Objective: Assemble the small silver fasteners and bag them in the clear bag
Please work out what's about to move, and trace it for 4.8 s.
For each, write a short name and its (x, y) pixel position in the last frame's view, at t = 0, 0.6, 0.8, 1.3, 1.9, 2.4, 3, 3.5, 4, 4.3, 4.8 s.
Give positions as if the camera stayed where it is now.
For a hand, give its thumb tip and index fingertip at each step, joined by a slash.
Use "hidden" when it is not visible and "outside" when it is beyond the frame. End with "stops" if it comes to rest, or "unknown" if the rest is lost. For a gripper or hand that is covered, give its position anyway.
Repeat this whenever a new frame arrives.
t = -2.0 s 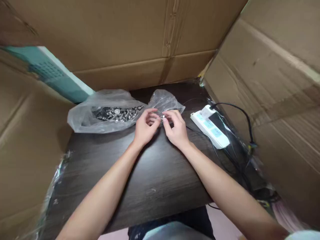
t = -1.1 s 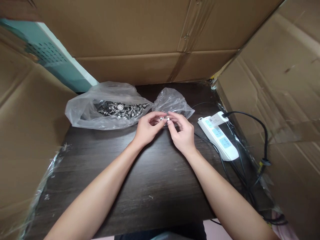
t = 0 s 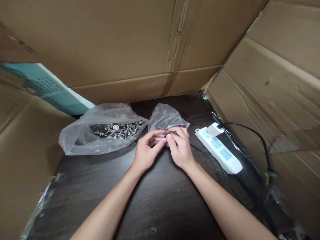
left hand: (167, 140)/(165, 133) (163, 136)/(159, 129) (163, 137)/(159, 129) (168, 145)/(167, 136) (166, 144)/(164, 135) (164, 142)/(162, 137) (164, 141)/(162, 136) (167, 145)/(166, 139) stops
right hand: (168, 135)/(165, 142) (171, 137)/(165, 132) (171, 135)/(169, 146) (168, 136)/(167, 139) (167, 135)/(166, 142) (174, 135)/(170, 146) (171, 135)/(172, 148) (169, 135)/(168, 144) (171, 135)/(170, 144) (169, 137)/(169, 147) (169, 137)/(167, 144)

